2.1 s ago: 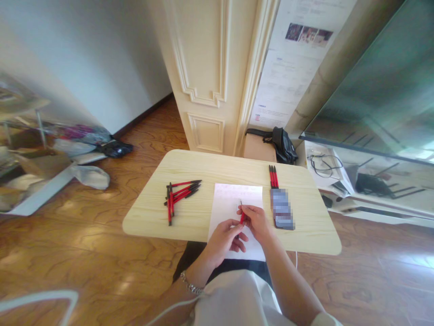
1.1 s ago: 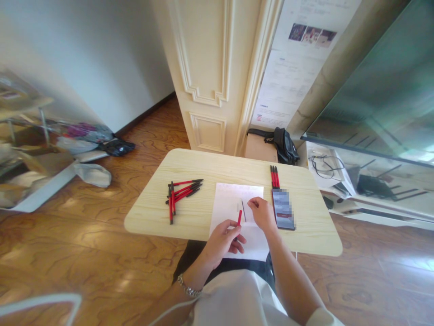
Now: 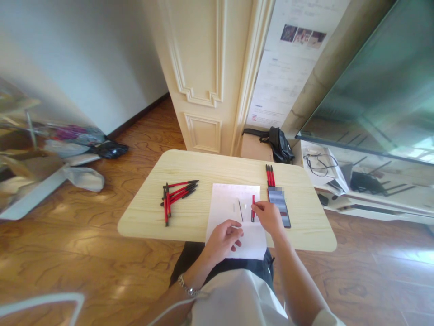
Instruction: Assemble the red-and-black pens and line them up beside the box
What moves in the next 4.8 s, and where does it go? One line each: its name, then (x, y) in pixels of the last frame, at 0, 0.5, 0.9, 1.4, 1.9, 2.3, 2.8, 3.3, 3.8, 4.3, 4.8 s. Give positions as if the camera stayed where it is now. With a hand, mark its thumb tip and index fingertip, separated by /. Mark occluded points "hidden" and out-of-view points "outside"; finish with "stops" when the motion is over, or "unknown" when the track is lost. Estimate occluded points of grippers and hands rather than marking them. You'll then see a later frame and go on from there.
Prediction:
red pen barrel: (253, 208) (251, 209) (252, 210) (252, 210) (251, 208) (249, 210) (233, 217) stops
left hand: (242, 229)/(242, 228) (237, 227)/(237, 229) (234, 225)/(234, 229) (229, 222)/(229, 227) (230, 223)/(230, 226) (236, 224)/(236, 221) (237, 224)/(239, 214) (234, 223)/(235, 221) stops
right hand: (253, 205)/(253, 209) (252, 207)/(252, 210) (257, 204)/(256, 208) (259, 211)/(257, 213) (250, 204)/(254, 208) (250, 203)/(249, 209) (236, 219)/(233, 222) (247, 206)/(247, 204) (245, 205)/(242, 202) (240, 209)/(237, 207) (244, 207)/(240, 205)

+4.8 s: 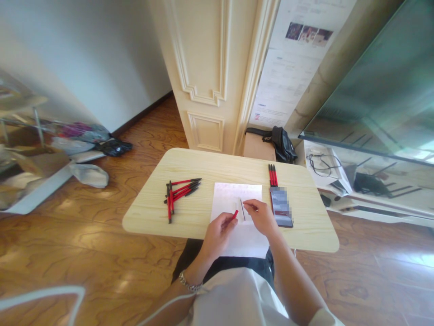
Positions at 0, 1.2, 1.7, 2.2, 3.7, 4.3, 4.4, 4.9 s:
thin pen refill: (243, 209) (245, 198) (241, 204) (238, 207) (235, 204) (235, 205) (235, 205) (232, 208)
right hand: (246, 205)/(243, 203) (248, 196)/(248, 194) (242, 204)/(240, 203) (237, 211)/(237, 213) (242, 192)/(241, 190) (240, 195)/(239, 193) (240, 195)/(238, 194) (237, 203)/(234, 205)

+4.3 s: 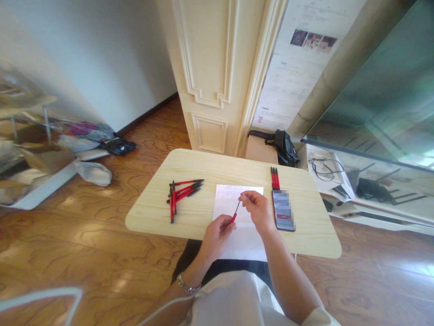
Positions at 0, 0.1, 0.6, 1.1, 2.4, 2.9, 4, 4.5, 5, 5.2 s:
red pen barrel: (233, 218) (233, 218) (232, 218) (200, 224) (227, 220) (236, 222) (235, 226) (236, 226) (237, 228) (236, 224)
thin pen refill: (238, 206) (237, 207) (235, 210) (200, 208) (230, 207) (241, 208) hidden hidden hidden hidden
black pen grip tip: (194, 192) (194, 192) (194, 192) (194, 192) (241, 194) (250, 195) (240, 207) stops
left hand: (236, 224)/(236, 222) (235, 224)/(236, 223) (234, 224)/(235, 222) (203, 228)/(203, 225) (229, 226)/(229, 224) (239, 227)/(239, 226) (238, 226)/(239, 226) (240, 226)/(238, 225) (241, 225)/(241, 227) (241, 224)/(237, 224)
right hand: (243, 197)/(241, 195) (243, 197)/(241, 196) (239, 205)/(237, 207) (202, 195)/(199, 194) (246, 197)/(245, 193) (253, 191)/(253, 187) (241, 206)/(238, 204) (241, 207)/(239, 208) (242, 209)/(239, 207) (239, 208)/(240, 209)

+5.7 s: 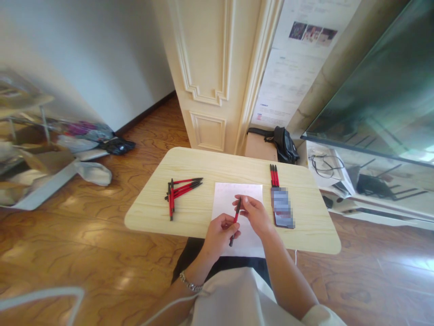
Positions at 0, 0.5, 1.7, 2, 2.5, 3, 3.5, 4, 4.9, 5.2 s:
red pen barrel: (235, 223) (234, 223) (235, 223) (235, 223) (236, 222) (233, 211) (264, 200) stops
black pen grip tip: (239, 205) (237, 205) (239, 207) (237, 207) (238, 209) (213, 199) (251, 208) (255, 211) stops
left hand: (239, 224)/(236, 224) (239, 224)/(236, 223) (240, 224)/(236, 226) (240, 225)/(236, 226) (242, 225)/(236, 227) (232, 209)/(229, 207) (238, 221)/(235, 208) (235, 219)/(233, 209) stops
right hand: (242, 201)/(236, 200) (239, 202)/(234, 204) (237, 204)/(238, 208) (239, 203)/(235, 206) (240, 202)/(235, 206) (243, 217)/(242, 211) (280, 188)/(274, 190) (281, 187)/(274, 190) (279, 186)/(273, 189) (283, 185)/(274, 189)

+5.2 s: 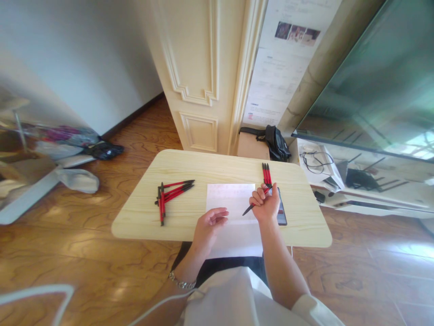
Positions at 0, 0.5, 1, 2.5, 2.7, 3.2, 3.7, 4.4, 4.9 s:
red pen barrel: (259, 199) (259, 199) (259, 199) (248, 199) (248, 198) (261, 193) (262, 196) (246, 199) (248, 206)
black pen grip tip: (248, 210) (248, 210) (249, 209) (235, 198) (235, 198) (247, 205) (248, 207) (228, 203) (237, 193)
left hand: (228, 219)/(226, 210) (228, 218)/(228, 209) (227, 212)/(230, 206) (229, 213)/(232, 201) (228, 213)/(231, 201) (228, 214)/(231, 202) (224, 212)/(227, 204) (235, 211)/(238, 205) (245, 202)/(246, 203)
right hand: (274, 184)/(266, 188) (271, 185)/(266, 188) (273, 184)/(266, 188) (237, 197)/(237, 199) (237, 198)/(237, 200) (256, 187)/(255, 185) (275, 187)/(261, 200) (257, 197)/(255, 196) (253, 216)/(249, 213)

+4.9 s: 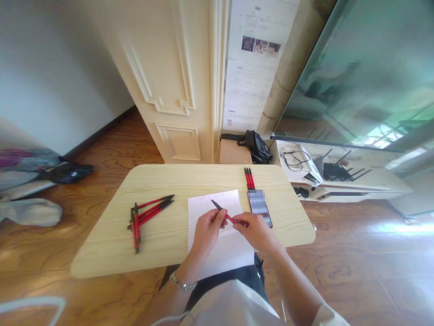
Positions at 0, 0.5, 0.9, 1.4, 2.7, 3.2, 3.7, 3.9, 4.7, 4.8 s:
red pen barrel: (229, 217) (260, 178) (255, 180) stops
black pen grip tip: (216, 205) (256, 168) (252, 171) stops
red-and-black pen: (135, 230) (135, 230) (135, 230) (135, 230) (131, 227) (134, 226) (166, 218) (206, 223) (216, 227) (215, 228)
left hand: (226, 213)/(229, 214) (217, 230)/(219, 220) (217, 227)/(220, 218) (217, 225)/(220, 217) (139, 232)/(134, 240) (142, 232)/(137, 237) (166, 230)/(165, 236) (207, 237)/(204, 243) (219, 238)/(212, 248) (217, 237)/(211, 247)
right hand: (236, 226)/(232, 223) (261, 181)/(260, 180) (256, 183)/(257, 184) (256, 184)/(256, 184) (227, 229)/(227, 225) (227, 230)/(226, 225) (227, 229)/(225, 225) (226, 227)/(224, 223) stops

